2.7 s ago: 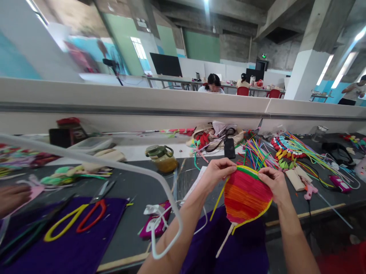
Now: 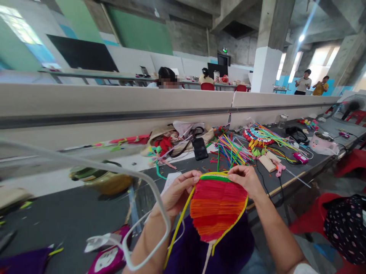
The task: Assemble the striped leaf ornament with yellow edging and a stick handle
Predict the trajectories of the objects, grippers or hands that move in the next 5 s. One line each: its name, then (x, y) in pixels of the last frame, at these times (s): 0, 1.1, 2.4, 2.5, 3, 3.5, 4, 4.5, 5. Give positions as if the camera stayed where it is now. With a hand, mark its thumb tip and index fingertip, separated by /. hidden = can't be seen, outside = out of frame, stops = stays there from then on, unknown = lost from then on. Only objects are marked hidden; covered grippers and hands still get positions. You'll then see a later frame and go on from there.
striped leaf ornament with yellow edging and stick handle: (217, 207) (224, 211) (218, 216) (218, 216) (216, 213) (218, 207) (220, 202) (221, 201) (220, 197)
left hand: (202, 180)/(201, 180) (210, 181)/(209, 183) (206, 188)/(206, 187) (206, 189)/(205, 188) (204, 186)/(203, 190) (200, 190)/(203, 192) (199, 199)/(200, 194) (201, 207)/(200, 202) (200, 210)/(199, 210)
right hand: (228, 177)/(229, 177) (233, 183)/(233, 182) (229, 186)/(230, 187) (229, 187)/(230, 187) (224, 185)/(226, 185) (226, 181)/(228, 181) (229, 178)/(231, 177) (231, 177)/(233, 176) (231, 175)/(232, 173)

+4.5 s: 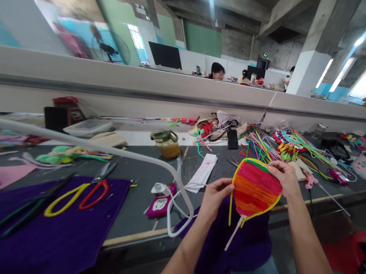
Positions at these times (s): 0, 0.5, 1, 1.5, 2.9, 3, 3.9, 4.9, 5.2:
striped leaf ornament with yellow edging and stick handle: (255, 188) (254, 185) (253, 182) (253, 181) (251, 177) stops
left hand: (236, 187)/(235, 182) (234, 190)/(232, 190) (234, 192)/(233, 190) (235, 195)/(232, 194) (234, 202)/(232, 195) (234, 203)/(231, 195) (233, 204)/(233, 200) (230, 207)/(234, 206) (230, 208)/(232, 206)
right hand: (268, 168)/(268, 168) (268, 166)/(269, 166) (267, 164)/(268, 163) (266, 162)/(267, 161) (264, 159)/(265, 158) stops

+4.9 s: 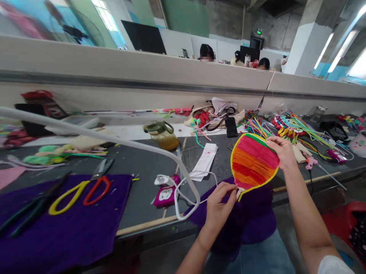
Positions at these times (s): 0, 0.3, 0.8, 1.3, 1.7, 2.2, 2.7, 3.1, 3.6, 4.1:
left hand: (235, 191)/(239, 190) (234, 192)/(236, 190) (236, 192)/(239, 189) (235, 191)/(238, 189) (235, 192)/(237, 190) (235, 192)/(239, 189) (238, 191)/(242, 190) (241, 192)/(246, 191) (241, 187)/(241, 192) (244, 197)/(250, 194)

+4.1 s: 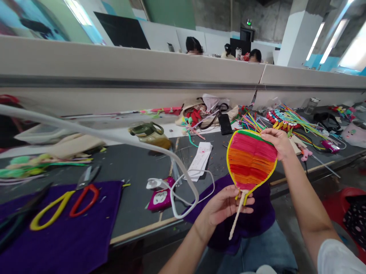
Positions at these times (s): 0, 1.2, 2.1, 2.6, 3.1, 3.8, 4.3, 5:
striped leaf ornament with yellow edging and stick handle: (251, 160) (250, 160) (252, 161) (260, 183) (280, 237) (269, 239) (268, 233) (266, 228)
left hand: (241, 194)/(246, 190) (244, 195)/(243, 191) (224, 173)/(226, 170) (243, 154)/(247, 150) (259, 198)/(259, 191) (250, 217)/(245, 201) (244, 222)/(240, 205) (242, 222)/(238, 206)
right hand: (261, 137)/(262, 135) (259, 136)/(260, 134) (262, 140)/(263, 137) (269, 157)/(269, 154) (292, 200)/(290, 194) (287, 204)/(285, 195) (284, 201)/(283, 193) (282, 196)/(280, 189)

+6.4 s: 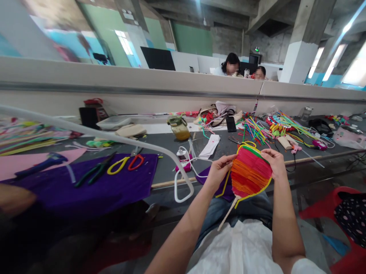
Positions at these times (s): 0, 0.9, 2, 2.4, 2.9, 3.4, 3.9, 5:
left hand: (236, 163)/(237, 156) (234, 166)/(231, 160) (235, 178)/(232, 176) (235, 183)/(234, 180) (236, 190)/(236, 184) (236, 194)/(239, 188) (238, 196)/(240, 192) (238, 190)/(234, 193)

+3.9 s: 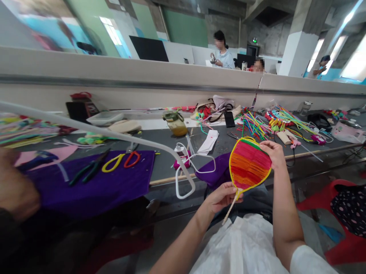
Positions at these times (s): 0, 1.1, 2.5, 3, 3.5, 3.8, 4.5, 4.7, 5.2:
left hand: (238, 191)/(240, 188) (239, 185)/(235, 188) (242, 189)/(237, 188) (244, 192)/(243, 189) (243, 196)/(246, 192) (243, 197)/(247, 194) (244, 195)/(245, 192) (244, 193)/(245, 189) (243, 185)/(238, 186)

